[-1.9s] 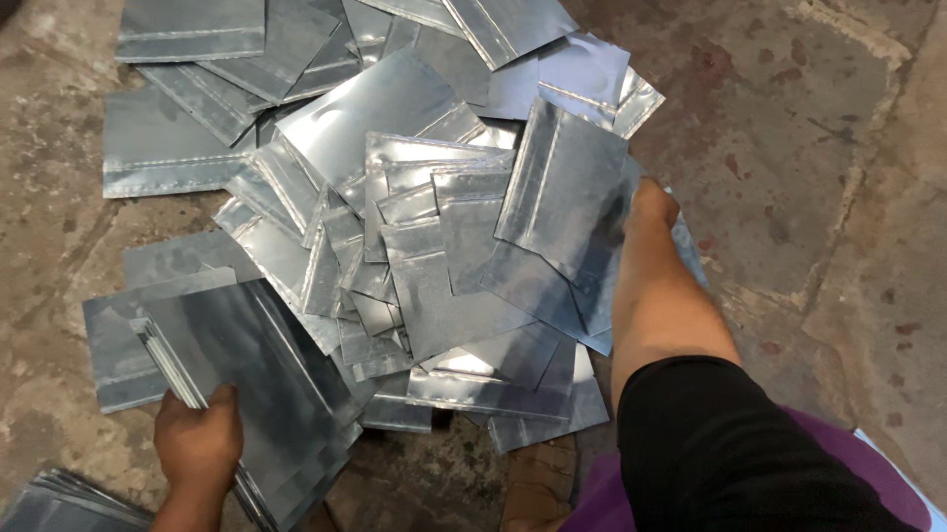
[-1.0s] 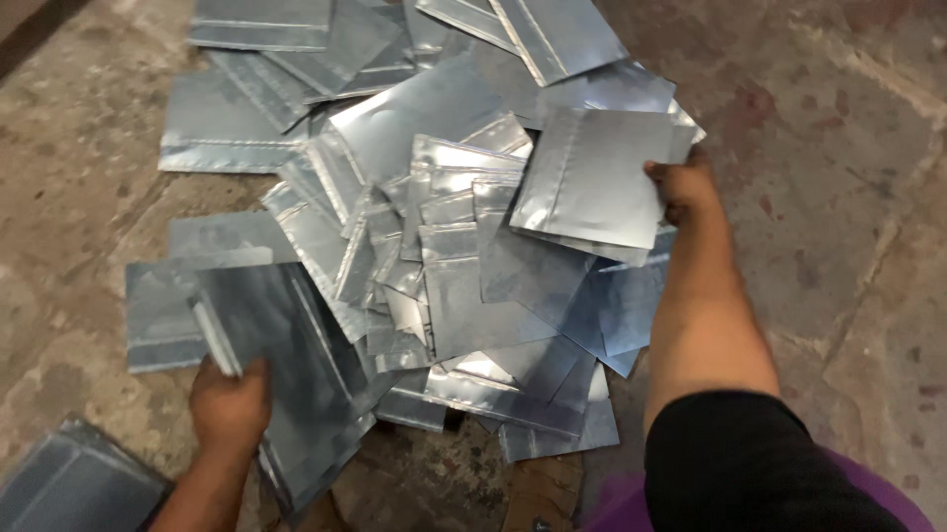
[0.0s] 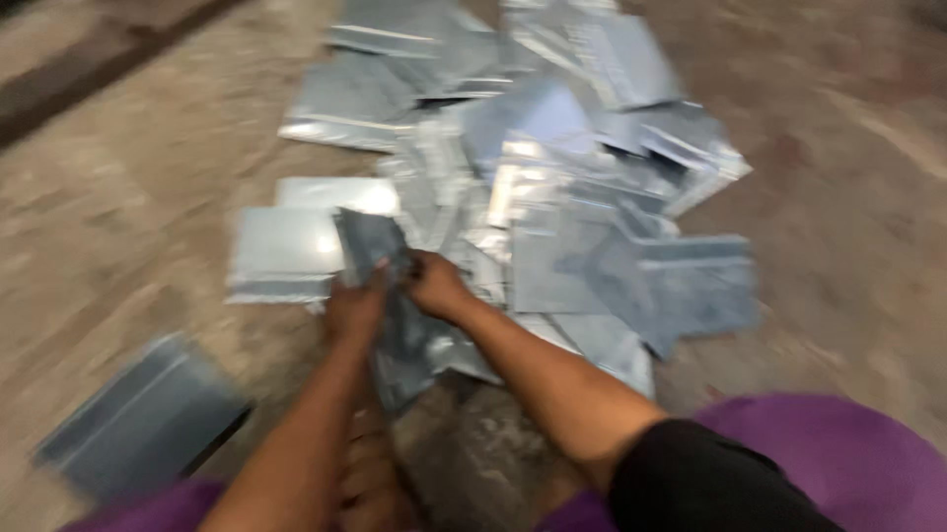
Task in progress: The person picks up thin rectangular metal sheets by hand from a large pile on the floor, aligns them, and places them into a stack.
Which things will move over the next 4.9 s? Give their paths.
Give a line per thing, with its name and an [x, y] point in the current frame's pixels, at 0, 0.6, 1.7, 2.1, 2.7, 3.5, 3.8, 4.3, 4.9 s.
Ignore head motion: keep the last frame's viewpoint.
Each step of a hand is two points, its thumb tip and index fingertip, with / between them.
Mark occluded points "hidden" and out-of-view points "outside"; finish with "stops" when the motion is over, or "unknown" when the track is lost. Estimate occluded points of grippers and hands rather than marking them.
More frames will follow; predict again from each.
few blue-grey metal sheets: [695, 285] [703, 283] [655, 288] [668, 274] [606, 180] hidden hidden hidden hidden
seamed grey metal sheets: [592, 236] [592, 236] [592, 236] [592, 236] [592, 236] [592, 236] [592, 236] [637, 205] [577, 257]
left hand: [382, 263]/[336, 278] [373, 288]/[341, 286] [370, 283]/[337, 278] [369, 280]/[339, 273] [375, 278]/[347, 275] [394, 278]/[339, 277] [382, 287]/[344, 283] [377, 283]/[344, 280] [384, 276]/[341, 269]
right hand: [396, 276]/[402, 245] [707, 317]/[705, 322] [643, 332]/[637, 344] [675, 310]/[673, 311] [648, 159]/[664, 163] [514, 223]/[517, 213] [665, 283]/[668, 285] [696, 202]/[691, 196] [606, 272]/[609, 296]

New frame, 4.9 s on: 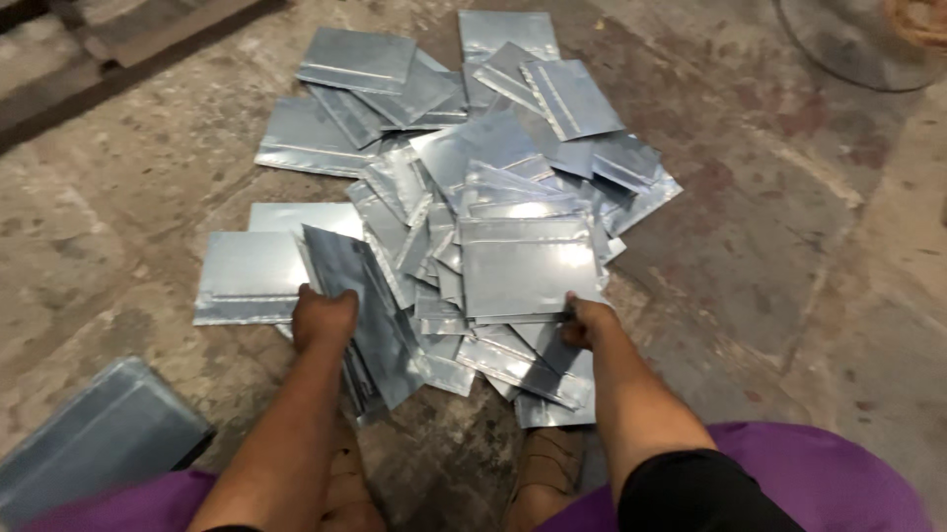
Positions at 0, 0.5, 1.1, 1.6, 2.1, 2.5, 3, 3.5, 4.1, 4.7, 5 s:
bundle of metal sheets: [363, 321] [361, 320] [366, 315] [365, 317] [374, 321] [376, 320] [376, 326] [359, 329] [357, 340] stops
seamed grey metal sheets: [528, 267] [525, 267] [509, 234] [404, 275] [371, 294] hidden hidden hidden hidden hidden hidden
left hand: [350, 295]/[306, 290] [348, 301]/[312, 300] [355, 291]/[310, 286] [358, 275]/[327, 294] [355, 271]/[333, 298] [374, 286]/[329, 297] [369, 292]/[338, 297] [309, 252]/[302, 280] [262, 243]/[271, 263] [233, 245]/[305, 288] [272, 204]/[277, 262]
right hand: [562, 288]/[566, 310] [572, 284]/[588, 285] [600, 221]/[618, 197] [477, 194]/[454, 173] [365, 234]/[373, 242] [361, 234]/[372, 243] [432, 355]/[394, 413] [413, 348]/[396, 368] [414, 356]/[399, 379] [408, 354]/[395, 373] [414, 357]/[406, 368]

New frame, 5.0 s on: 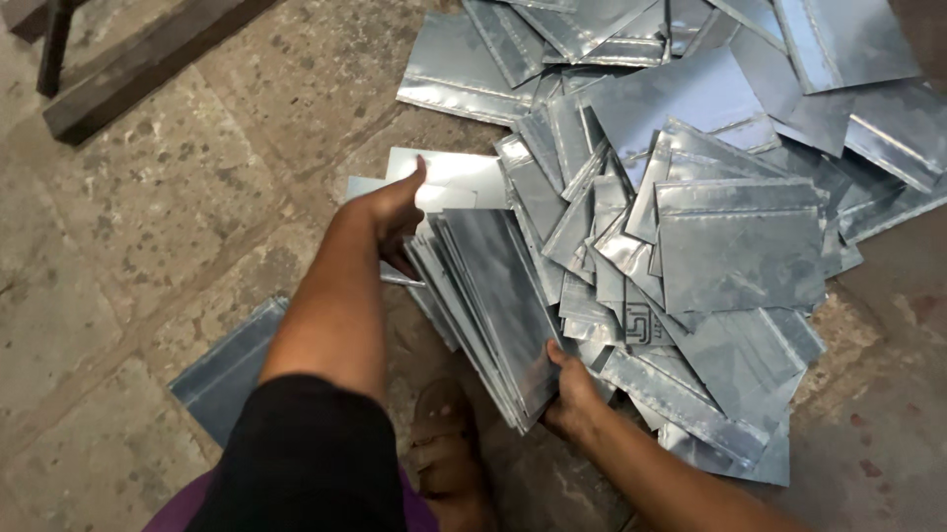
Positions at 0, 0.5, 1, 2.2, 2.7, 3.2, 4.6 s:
bundle of metal sheets: [488, 313] [504, 323] [487, 331] outside outside outside outside
left hand: [421, 154]/[417, 213] [500, 202]/[455, 211] [477, 237]/[437, 251] outside outside outside unknown
right hand: [549, 340]/[538, 349] [546, 346]/[528, 363] [563, 348]/[527, 361] outside/[160, 483] outside/[223, 503] outside unknown

